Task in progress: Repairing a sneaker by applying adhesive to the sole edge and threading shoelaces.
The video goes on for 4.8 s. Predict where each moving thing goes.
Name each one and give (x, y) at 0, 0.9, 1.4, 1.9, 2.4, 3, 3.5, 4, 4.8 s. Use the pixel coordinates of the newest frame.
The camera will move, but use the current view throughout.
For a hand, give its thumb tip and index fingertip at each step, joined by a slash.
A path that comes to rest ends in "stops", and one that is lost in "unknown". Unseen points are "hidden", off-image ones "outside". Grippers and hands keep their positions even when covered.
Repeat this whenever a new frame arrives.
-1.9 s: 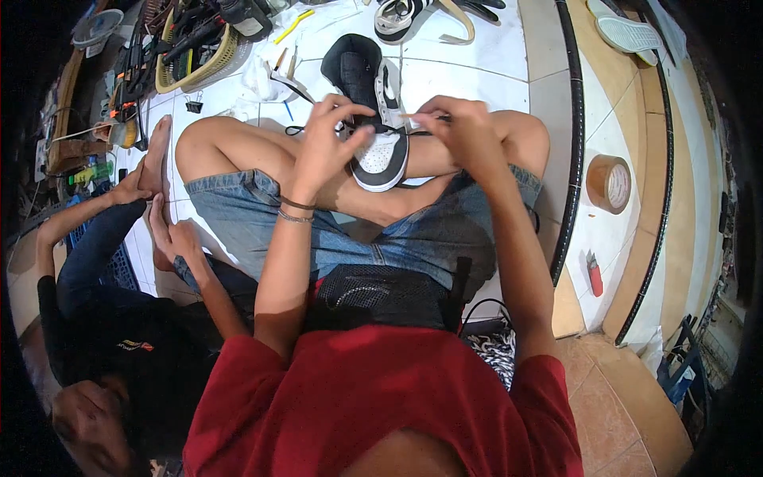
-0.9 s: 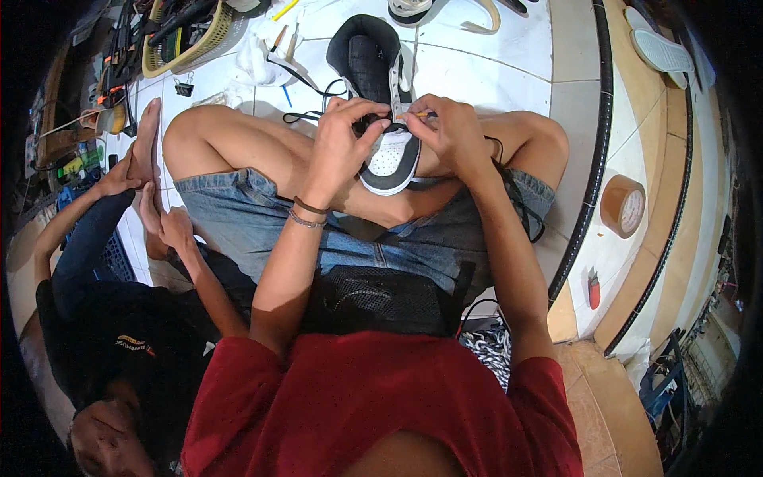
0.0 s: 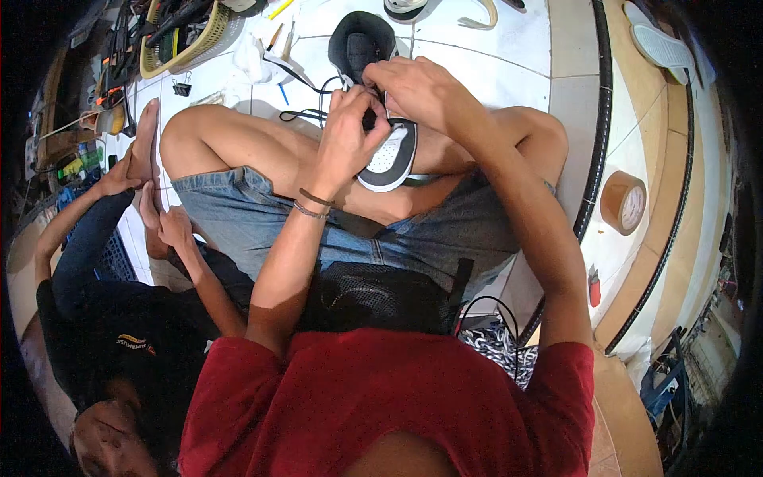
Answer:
black and white high-top sneaker: (377, 107) (374, 94) (376, 100) (378, 96) (377, 95) (380, 90) (378, 93) (380, 94) (380, 85)
black shoelace with taped tips: (372, 119) (402, 116) (396, 120) (415, 116) (432, 124) (431, 120) (432, 126) (429, 117) (468, 122)
left hand: (382, 119)/(378, 111) (383, 119)/(382, 107) (383, 118)/(384, 108) (386, 117)/(387, 109) (386, 118)/(383, 115) (392, 116)/(391, 111) (390, 120)/(384, 119) (391, 124)/(391, 108) (469, 148)/(458, 144)
right hand: (391, 97)/(375, 81) (405, 117)/(411, 110) (402, 117)/(404, 113) (408, 112)/(411, 107) (399, 100)/(398, 96) (414, 107)/(403, 94) (414, 114)/(401, 107) (412, 125)/(414, 113) (466, 160)/(471, 157)

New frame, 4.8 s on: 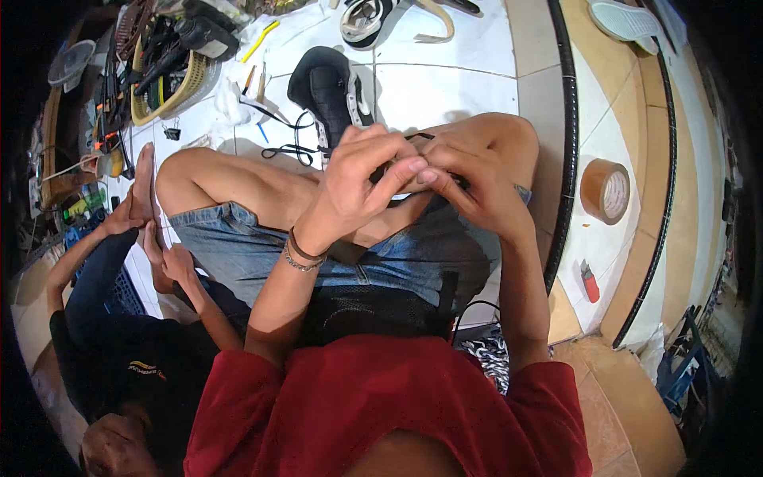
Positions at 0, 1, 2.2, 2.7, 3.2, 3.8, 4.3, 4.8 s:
black shoelace with taped tips: (420, 141) (425, 189) (420, 191) (412, 197) (431, 198) (424, 194) stops
left hand: (421, 165)/(413, 164) (419, 191)/(408, 195) (413, 176)/(392, 202) (414, 170)/(411, 189) (420, 189)/(413, 189) (417, 190)/(409, 192) (421, 197)/(415, 195) (417, 197)/(408, 201)
right hand: (423, 178)/(429, 174) (430, 199)/(431, 187) (413, 203)/(426, 192) (406, 194)/(419, 181) (420, 195)/(427, 193) (416, 205)/(426, 194) (416, 206)/(423, 198) (421, 200)/(423, 193)

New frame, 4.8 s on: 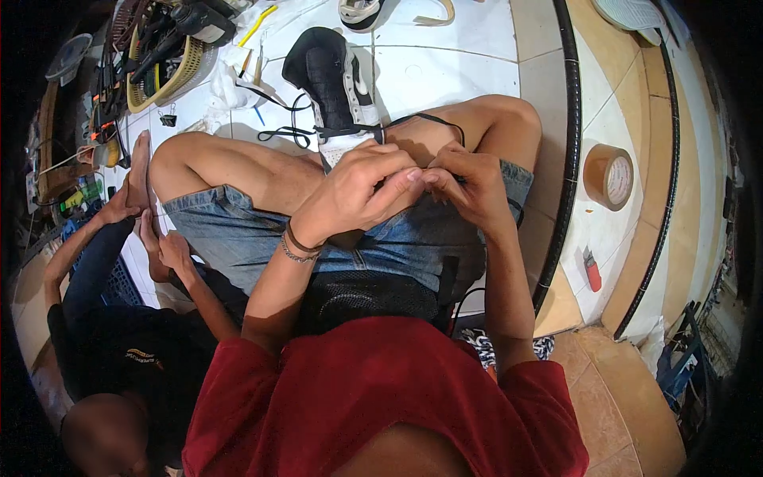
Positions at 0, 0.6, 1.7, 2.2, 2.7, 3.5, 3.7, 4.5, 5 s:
black shoelace with taped tips: (423, 173) (380, 124) (369, 123) (373, 123) (382, 120) (402, 132) stops
left hand: (415, 176)/(406, 181) (345, 123)/(343, 117) (352, 130)/(355, 115) (352, 129)/(354, 114) (353, 125)/(354, 115) (360, 127)/(351, 124) (356, 124)/(347, 123) (365, 125)/(359, 116) (359, 127)/(356, 119)
right hand: (420, 179)/(422, 173) (381, 123)/(387, 116) (367, 124)/(373, 115) (371, 125)/(374, 116) (369, 124)/(374, 115) (368, 111)/(366, 111) (375, 110)/(370, 110) (366, 106)/(368, 110) (366, 111)/(369, 108)

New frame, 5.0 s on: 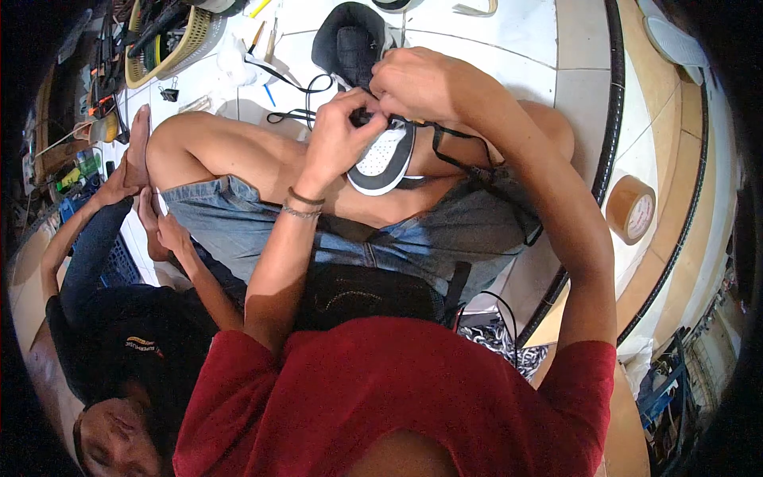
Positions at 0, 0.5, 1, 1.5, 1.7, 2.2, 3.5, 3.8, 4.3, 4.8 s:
black and white high-top sneaker: (367, 98) (367, 96) (376, 91) (395, 113) stops
black shoelace with taped tips: (432, 128) (432, 122) (442, 116) (516, 188) (518, 213) (512, 247) (469, 282) (496, 311) (484, 256) (496, 251)
left hand: (384, 118)/(380, 108) (395, 133)/(382, 120) (385, 125)/(372, 115) (505, 211)/(508, 184) (499, 225)/(500, 228) (492, 260)/(489, 271) (452, 277)/(462, 247) (481, 305)/(461, 248) (449, 263)/(461, 224) (474, 267)/(461, 218)
right hand: (394, 103)/(396, 98) (397, 104)/(418, 86) (458, 128)/(461, 126) (539, 180)/(525, 151) (557, 193)/(535, 175) (580, 198)/(568, 180) (510, 286)/(539, 244) (541, 315)/(591, 285) (512, 266)/(516, 233) (539, 254)/(580, 205)

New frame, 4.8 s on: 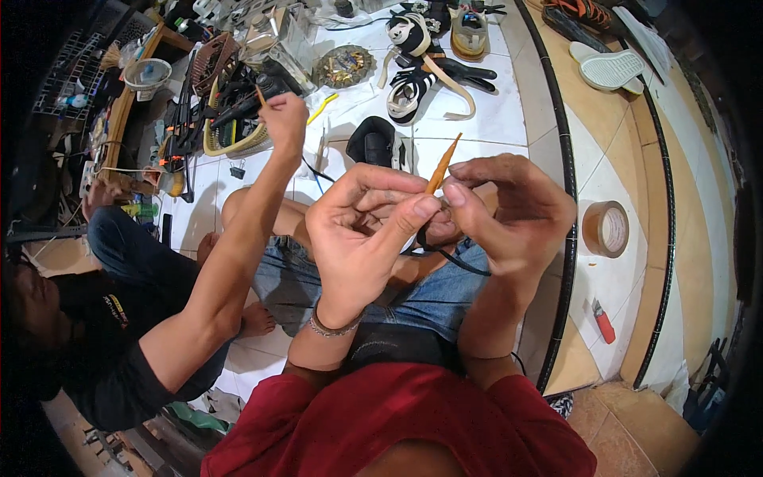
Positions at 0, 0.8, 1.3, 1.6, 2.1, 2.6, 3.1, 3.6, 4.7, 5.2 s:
black shoelace with taped tips: (432, 191) (441, 207) (440, 198) (440, 206) (448, 193) (445, 196) (448, 210) (431, 205) (435, 232) (440, 237)
left hand: (425, 201)/(414, 181) (441, 218)/(430, 200) (435, 209)/(417, 192) (435, 215)/(415, 200) (440, 212)/(431, 191) (427, 202)/(436, 198) (436, 220)/(434, 210) (419, 223)/(416, 193) (437, 235)/(433, 222) (440, 239)/(432, 229)
right hand: (450, 186)/(460, 162) (449, 197)/(459, 173) (455, 198)/(463, 178) (445, 207)/(457, 190) (455, 195)/(463, 176) (456, 205)/(467, 179) (465, 199)/(490, 162) (466, 228)/(485, 206) (468, 232)/(474, 219) (467, 243)/(475, 231)

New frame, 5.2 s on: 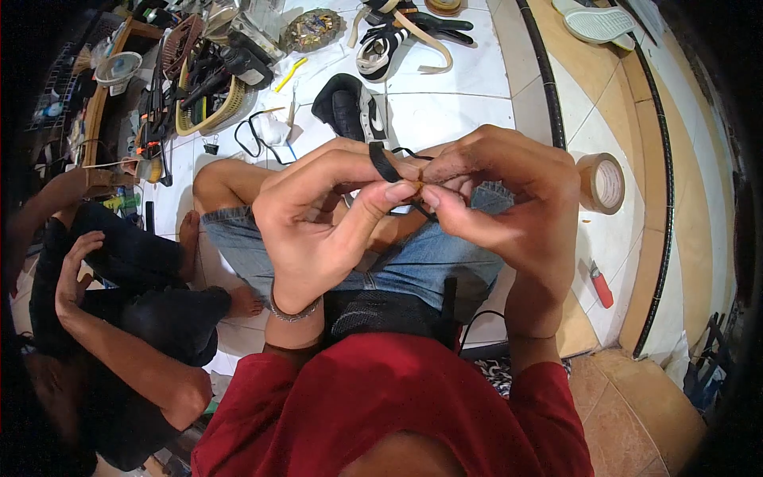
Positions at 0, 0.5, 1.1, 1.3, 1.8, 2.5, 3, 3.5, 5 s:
black shoelace with taped tips: (399, 181) (410, 184) (400, 190) (403, 197) (410, 188) (449, 197) (458, 202) (452, 209) (427, 188)
left hand: (400, 184)/(389, 173) (407, 188)/(406, 177) (389, 194)/(393, 184) (391, 201)/(392, 188) (399, 180)/(398, 183) (437, 184)/(410, 183) (448, 213)/(445, 211) (441, 214)/(443, 231) (432, 203)/(410, 219)
right hand: (432, 187)/(440, 172) (440, 185)/(444, 170) (432, 217)/(431, 193) (429, 233)/(431, 212) (417, 203)/(431, 194) (439, 212)/(453, 195) (461, 208)/(470, 189) (471, 227)/(502, 200) (480, 175)/(486, 157)

